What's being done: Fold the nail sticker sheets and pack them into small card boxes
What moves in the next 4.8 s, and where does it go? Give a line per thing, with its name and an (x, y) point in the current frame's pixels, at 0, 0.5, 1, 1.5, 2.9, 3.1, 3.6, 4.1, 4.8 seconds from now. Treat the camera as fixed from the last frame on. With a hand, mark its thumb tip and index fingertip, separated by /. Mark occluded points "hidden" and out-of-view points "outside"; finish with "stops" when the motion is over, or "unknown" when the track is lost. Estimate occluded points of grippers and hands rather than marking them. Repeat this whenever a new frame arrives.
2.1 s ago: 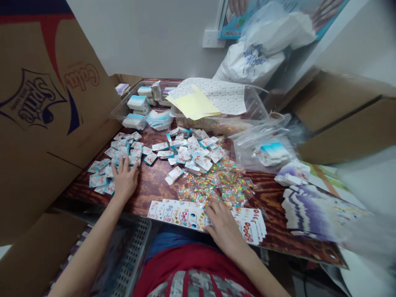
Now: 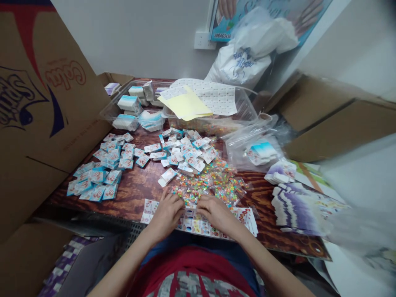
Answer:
nail sticker sheet: (190, 216) (204, 175) (191, 204) (191, 199) (188, 201) (191, 202) (191, 199) (190, 208) (196, 203)
tiny packet of colorful beads: hidden hidden hidden hidden (226, 193) (224, 194) (193, 195) (194, 207) (198, 201)
left hand: (184, 208)/(184, 211) (194, 201)/(202, 183) (184, 193)/(195, 197) (177, 191)/(187, 195) (192, 200)/(189, 211) (197, 200)/(192, 209) (196, 203)/(193, 209) (193, 212)/(195, 216) (174, 176)/(174, 172)
right hand: (198, 208)/(202, 217) (199, 198)/(197, 205) (200, 201)/(198, 208) (199, 197)/(195, 197) (223, 194)/(220, 192) (226, 194)/(226, 197) (194, 200)/(197, 203) (193, 209)/(195, 206) (197, 200)/(202, 203)

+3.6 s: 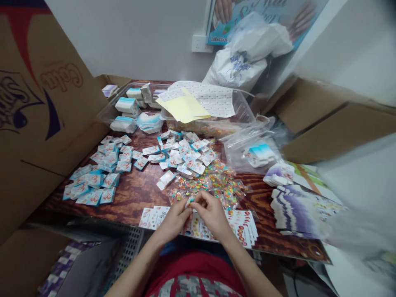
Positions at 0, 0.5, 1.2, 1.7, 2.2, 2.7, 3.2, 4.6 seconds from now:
small blue and white card box: (166, 180) (166, 180) (168, 176) (173, 193) (178, 196) (183, 199) (186, 200) (192, 205)
nail sticker sheet: (189, 204) (190, 213) (194, 209) (185, 210) (194, 197) (194, 198) hidden hidden
tiny packet of colorful beads: (192, 199) (193, 211) (197, 205) (188, 207) (196, 195) hidden hidden hidden
left hand: (195, 207)/(191, 213) (192, 216)/(194, 220) (172, 180)/(172, 175) (167, 185)/(164, 190) (176, 193)/(176, 189) (180, 197)/(182, 191) (185, 198)/(186, 191) (192, 204)/(190, 195)
right hand: (192, 204)/(195, 207) (191, 213)/(194, 210) (195, 204)/(200, 207) (190, 204)/(194, 207) (194, 194)/(201, 200) (190, 196)/(195, 199) (194, 198)/(194, 202) (196, 196)/(194, 189)

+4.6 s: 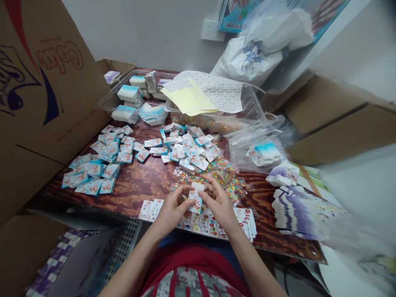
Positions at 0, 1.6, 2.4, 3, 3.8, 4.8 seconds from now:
nail sticker sheet: (195, 223) (195, 223) (194, 218) (186, 208) (191, 189) (195, 213)
right hand: (200, 192)/(198, 184) (204, 208)/(202, 212) (207, 212)/(207, 218) (199, 206)/(197, 212) (193, 207)/(190, 213) (203, 206)/(202, 215)

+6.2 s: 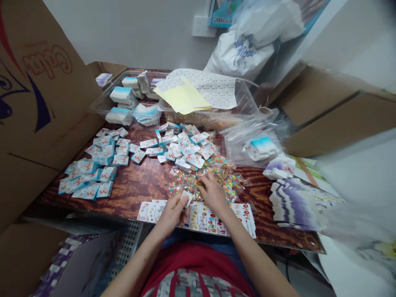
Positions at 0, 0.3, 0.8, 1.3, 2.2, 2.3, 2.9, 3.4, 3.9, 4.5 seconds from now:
small blue and white card box: hidden hidden hidden (176, 159) (186, 206) (186, 206) (197, 197) (199, 193) (193, 200) (195, 206)
nail sticker sheet: (186, 200) (184, 200) (190, 205) (192, 202) (200, 200) (199, 199) hidden hidden hidden hidden
tiny packet of colorful beads: (200, 181) (209, 181) (192, 202) (196, 200) (204, 197) (203, 196) hidden hidden hidden hidden
left hand: (190, 195)/(189, 204) (191, 200)/(187, 207) (191, 214)/(196, 213) (178, 168)/(183, 162) (187, 201)/(189, 202) (189, 201)/(191, 202) (194, 193)/(192, 197) (197, 194)/(194, 180) (190, 197)/(187, 184) (192, 205)/(191, 188)
right hand: (200, 185)/(198, 184) (206, 181)/(206, 183) (194, 206)/(193, 203) (198, 200)/(203, 200) (206, 198)/(212, 197) (203, 199)/(208, 199) (201, 191)/(205, 197) (204, 180)/(205, 182) (197, 189)/(194, 192) (197, 194)/(200, 199)

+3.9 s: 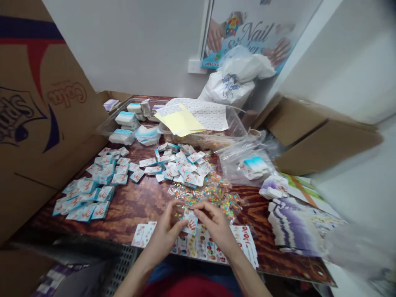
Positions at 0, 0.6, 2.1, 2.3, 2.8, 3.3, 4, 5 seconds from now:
nail sticker sheet: (192, 243) (192, 243) (189, 242) (189, 240) (184, 232) (177, 217) (183, 251) (173, 214)
left hand: (187, 218)/(184, 204) (189, 226)/(188, 208) (181, 241)/(180, 235) (179, 236)/(181, 232) (176, 223)/(179, 223) (181, 224)/(175, 201) (182, 228)/(187, 218) (176, 213)/(175, 223)
right hand: (193, 210)/(190, 212) (194, 214)/(197, 221) (200, 242)/(201, 240) (199, 234)/(203, 241) (198, 224)/(201, 232) (190, 221)/(183, 222) (185, 222)/(181, 229) (219, 214)/(218, 215)

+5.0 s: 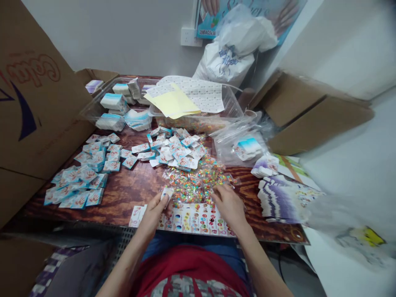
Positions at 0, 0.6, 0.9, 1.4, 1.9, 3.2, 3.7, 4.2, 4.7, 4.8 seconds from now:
small blue and white card box: hidden hidden hidden hidden (178, 175) (180, 204) (182, 205) (187, 199) (186, 206) (186, 207)
nail sticker sheet: (167, 196) (181, 197) (181, 198) (181, 202) (197, 197) (186, 197) hidden hidden hidden hidden
tiny packet of colorful beads: (212, 191) (212, 188) (214, 184) (184, 198) (200, 195) (187, 195) hidden hidden hidden hidden
left hand: (170, 196)/(170, 205) (185, 196)/(181, 206) (185, 197)/(179, 207) (187, 205)/(185, 209) (179, 183)/(189, 174) (176, 198)/(180, 206) (178, 198)/(185, 202) (184, 200)/(185, 189) (184, 202)/(182, 191) (184, 203)/(181, 190)
right hand: (213, 194)/(212, 195) (210, 187)/(215, 190) (213, 185)/(215, 182) (185, 203)/(187, 204) (197, 198)/(204, 200) (185, 198)/(189, 202) (186, 198)/(189, 204) (192, 190)/(194, 190) (190, 196)/(186, 194) (189, 197)/(186, 201)

